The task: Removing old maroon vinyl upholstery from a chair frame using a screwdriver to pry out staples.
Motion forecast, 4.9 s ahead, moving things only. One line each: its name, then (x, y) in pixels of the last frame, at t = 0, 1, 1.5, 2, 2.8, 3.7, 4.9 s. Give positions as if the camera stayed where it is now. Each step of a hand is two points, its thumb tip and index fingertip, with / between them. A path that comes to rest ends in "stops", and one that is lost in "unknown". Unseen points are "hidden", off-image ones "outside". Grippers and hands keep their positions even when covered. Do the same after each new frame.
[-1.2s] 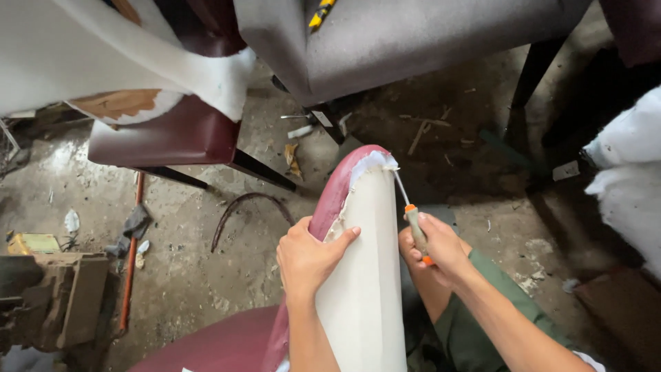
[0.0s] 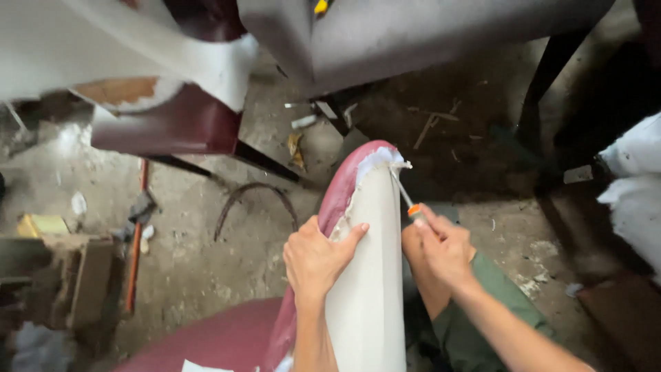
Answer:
maroon vinyl chair with cream back panel: (339, 289) (321, 299) (290, 346) (278, 343) (266, 369) outside (289, 348)
screwdriver with orange and grey handle: (415, 213) (435, 213) (460, 237) (413, 250) (330, 287) (353, 296) (355, 298)
left hand: (360, 226)/(326, 240) (345, 220)/(316, 215) (376, 271)/(325, 260) (358, 322)/(316, 308) (341, 321)/(306, 315) (344, 367)/(329, 329) (328, 317)/(292, 316)
right hand: (418, 223)/(419, 203) (442, 225)/(438, 209) (471, 256)/(464, 237) (432, 271)/(418, 245) (349, 294)/(330, 277) (370, 300)/(353, 294) (370, 312)/(361, 291)

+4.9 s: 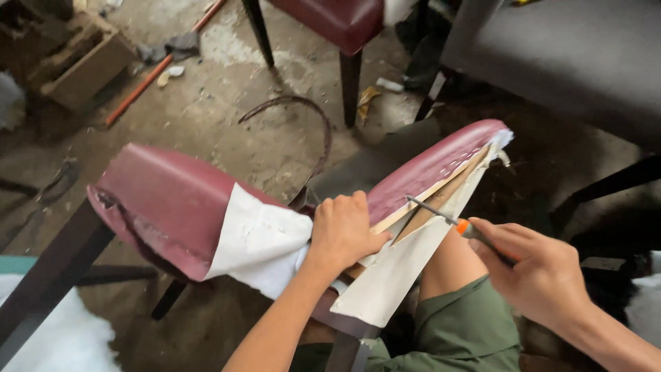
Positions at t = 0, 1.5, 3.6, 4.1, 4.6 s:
maroon vinyl chair with cream back panel: (336, 238) (328, 244) (319, 230) (310, 211) (451, 118)
screwdriver with orange and grey handle: (464, 227) (641, 209) (492, 134) (527, 110) outside
left hand: (391, 235)/(357, 215) (392, 215)/(362, 182) unknown
right hand: (475, 244)/(473, 225) (624, 236)/(612, 212) (469, 161)/(476, 143) (488, 146)/(506, 122) outside

